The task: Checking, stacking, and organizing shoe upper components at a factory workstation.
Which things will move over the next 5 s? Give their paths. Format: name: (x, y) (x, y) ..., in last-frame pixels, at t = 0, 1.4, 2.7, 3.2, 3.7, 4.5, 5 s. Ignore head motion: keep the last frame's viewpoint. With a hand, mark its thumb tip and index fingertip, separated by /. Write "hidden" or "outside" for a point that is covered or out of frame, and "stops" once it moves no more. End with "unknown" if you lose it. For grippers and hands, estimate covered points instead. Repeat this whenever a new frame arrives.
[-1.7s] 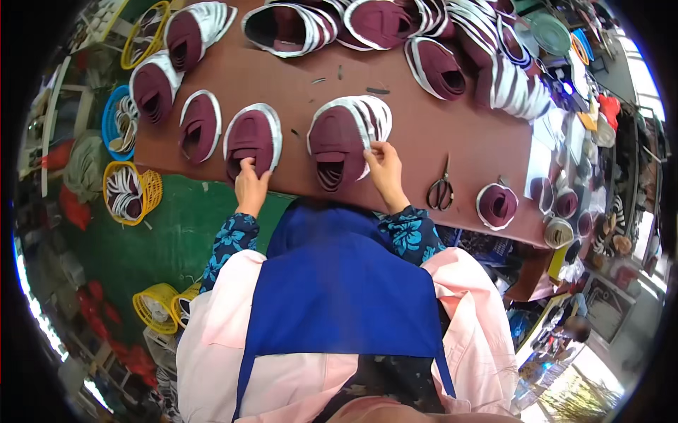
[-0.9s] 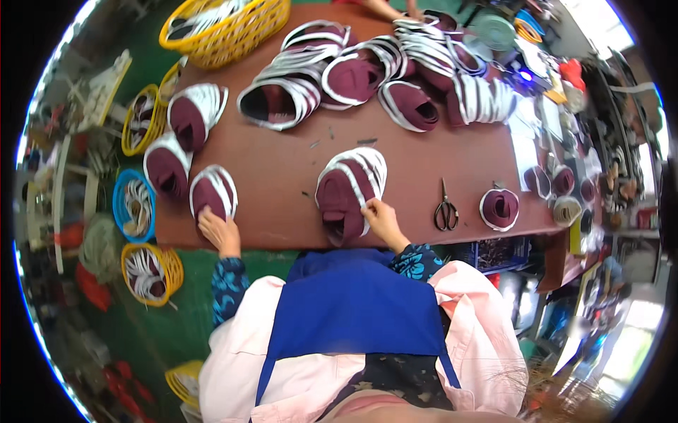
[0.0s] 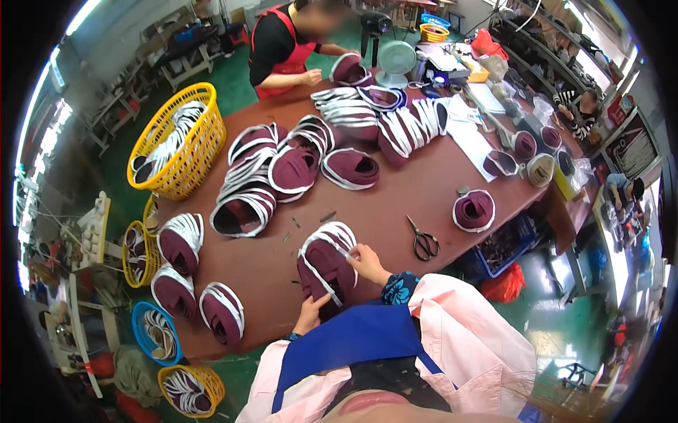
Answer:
bunch of maroon shoe uppers: (319, 270) (304, 290) (251, 303) (252, 302) (252, 302) (252, 302) hidden
bunch of maroon shoe uppers: hidden (331, 262) (332, 261) (320, 273) (312, 283) (316, 285) (249, 304)
left hand: (330, 296)/(331, 289) (314, 309)/(313, 301) (273, 324)/(263, 316) (340, 298)/(337, 291) (322, 299)/(319, 291) (330, 297)/(320, 291) (272, 317)/(265, 316)
right hand: (349, 259)/(353, 254) (351, 258)/(355, 255) (354, 254)/(358, 253) (331, 274)/(333, 277) (357, 255)/(360, 250) (347, 258)/(348, 257) (360, 254)/(356, 256)

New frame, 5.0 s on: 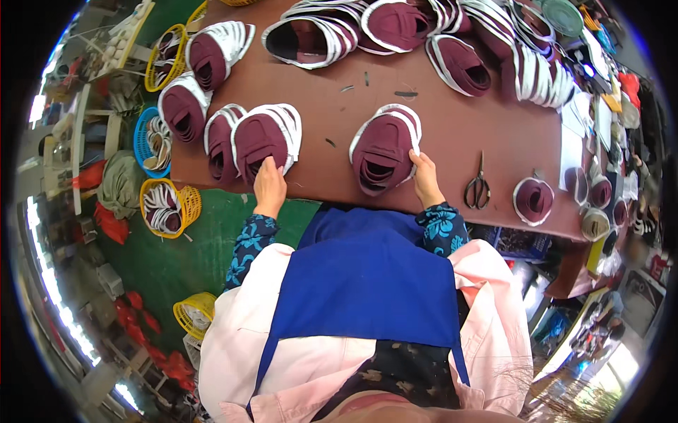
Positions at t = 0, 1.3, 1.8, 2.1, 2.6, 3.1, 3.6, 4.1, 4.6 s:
bunch of maroon shoe uppers: (264, 142) (278, 144) stops
maroon shoe upper with white trim: (385, 149) (381, 163) (378, 164) (376, 165) (440, 169) (543, 202) (557, 217) (553, 213) (553, 213)
pair of nested maroon shoe uppers: hidden hidden hidden hidden (388, 130) (375, 137) (367, 139) (373, 148) (370, 154)
round stack of maroon shoe uppers: (533, 200) (533, 200) (533, 200) (533, 200) (533, 200) (533, 200) (551, 219) (548, 213) (548, 213)
left hand: (282, 168)/(275, 163) (348, 156)/(364, 154) (338, 143)/(359, 144) (336, 144)/(357, 145) (366, 158)/(367, 153) (380, 175)/(370, 154) (376, 168)/(363, 157) (386, 184)/(367, 165) (383, 185)/(369, 172)
right hand: (414, 152)/(408, 152) (422, 156)/(403, 151) (418, 160)/(401, 159) (417, 160)/(401, 158) (460, 174)/(450, 166) (542, 215)/(548, 222) (537, 212)/(542, 216) (524, 174)/(532, 171) (507, 205)/(504, 201)

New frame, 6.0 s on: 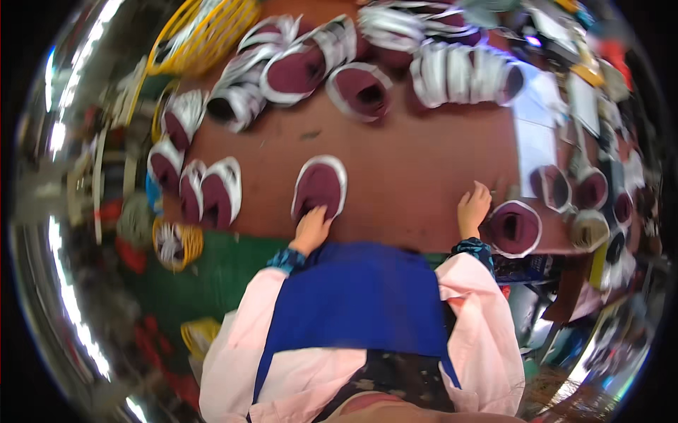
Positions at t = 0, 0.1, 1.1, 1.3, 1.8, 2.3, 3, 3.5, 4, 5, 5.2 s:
pair of nested maroon shoe uppers: (319, 189) (319, 192) (303, 204) (305, 206) (302, 200) (216, 199) (214, 192) stops
stack of maroon shoe uppers: (359, 91) (359, 91) (359, 91) (359, 91) (359, 91) (359, 91) (359, 91) (354, 90) (358, 102) (363, 154) (402, 159)
pair of nested maroon shoe uppers: (293, 74) (293, 74) (293, 74) (293, 74) (293, 74) (293, 74) (293, 74) (293, 74) (294, 86) (290, 177) (299, 181)
left hand: (329, 220)/(323, 207) (328, 225)/(323, 211) (285, 233)/(286, 226) (281, 233)/(279, 223) (314, 231)/(306, 221) (229, 222)/(222, 215) (228, 214)/(217, 204) (282, 145)/(275, 126) (318, 104)/(311, 95) (308, 210)/(304, 203) (301, 223)/(301, 215)
right hand: (466, 193)/(471, 182) (433, 198)/(434, 192) (357, 198)/(355, 196) (357, 199)/(357, 198) (333, 195)/(326, 197) (351, 194)/(350, 202) (350, 190)/(347, 205) (359, 121)/(357, 112) (360, 131)/(361, 125) (402, 173)/(386, 177) (393, 189)/(404, 185)

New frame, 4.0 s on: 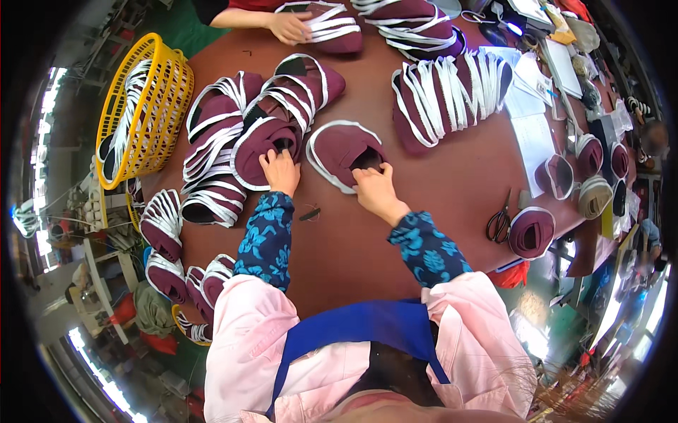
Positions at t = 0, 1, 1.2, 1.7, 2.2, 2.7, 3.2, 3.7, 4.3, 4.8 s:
stack of maroon shoe uppers: (346, 155) (377, 222) (419, 212) (419, 225) stops
pair of nested maroon shoe uppers: (265, 152) (305, 259) (316, 261) (315, 263) (310, 272) (306, 277) (327, 285) (299, 281) (163, 250) (160, 239)
left hand: (299, 164)/(288, 156) (334, 284)/(329, 279) (332, 297)/(330, 291) (341, 307)/(334, 296) (300, 310)/(303, 298) (325, 300)/(316, 292) (356, 312)/(338, 293) (342, 306)/(323, 292) (184, 248)/(175, 249) (184, 248)/(172, 253)
right hand: (360, 189)/(359, 181) (428, 240)/(412, 247) (420, 252)/(428, 242) (355, 267)/(356, 260) (343, 263)/(351, 253) (340, 277)/(335, 274) (342, 264)/(339, 260) (323, 258)/(316, 255) (340, 243)/(338, 246) (338, 241)/(341, 252)

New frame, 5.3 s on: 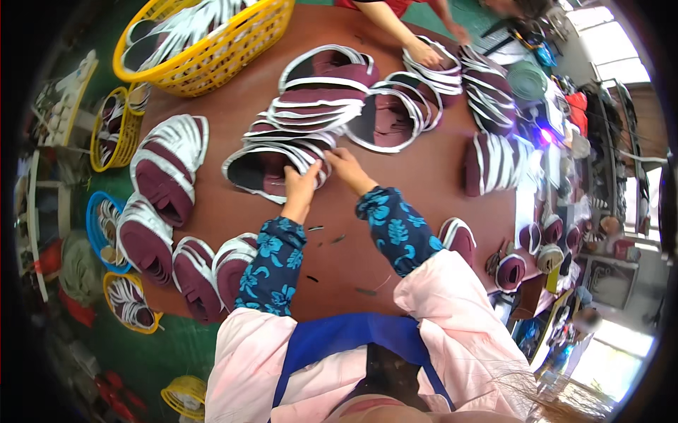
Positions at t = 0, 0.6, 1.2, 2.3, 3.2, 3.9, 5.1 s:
black scissors: (495, 260) (495, 260) (495, 260) (495, 260) (498, 255) (465, 259) (471, 279)
bunch of maroon shoe uppers: (271, 169) (332, 216) (393, 272) (402, 274) (403, 270) (404, 271) (401, 297)
left hand: (317, 163)/(306, 163) (326, 222)/(325, 212) (349, 277)/(360, 279) (371, 297)/(365, 290) (395, 300)/(389, 296) (395, 297)/(387, 294) (397, 314)/(390, 307)
right hand: (327, 153)/(331, 151) (343, 263)/(346, 253) (379, 311)/(377, 305) (415, 274)/(413, 269) (490, 250)/(490, 247) (463, 258)/(460, 261) (417, 267)/(416, 265)

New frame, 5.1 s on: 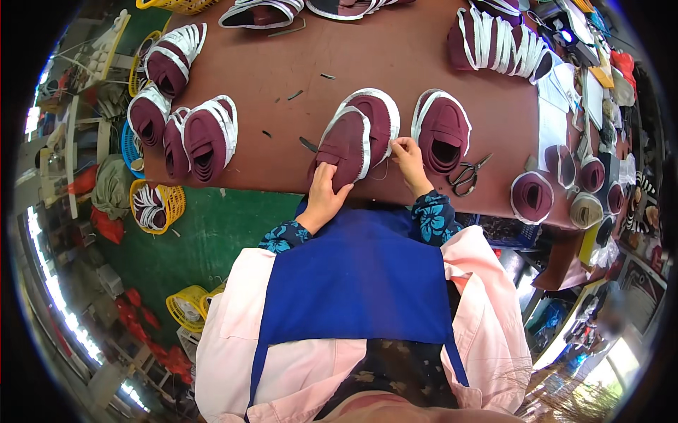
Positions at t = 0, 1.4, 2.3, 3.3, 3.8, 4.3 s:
bunch of maroon shoe uppers: (343, 148) (337, 141) (255, 144) (255, 144) (255, 144) hidden
pair of nested maroon shoe uppers: (376, 118) (378, 114) (365, 130) (355, 133) (351, 153) (253, 146)
left hand: (351, 186)/(340, 170) (344, 180)/(334, 162) (326, 149)/(326, 135) (335, 165)/(328, 153) (351, 176)/(346, 163) (274, 173)/(266, 167)
right hand: (392, 142)/(394, 142) (366, 155)/(370, 155) (393, 136)/(396, 140) (401, 141)/(395, 140) (389, 135)/(371, 139) (398, 155)/(397, 152)

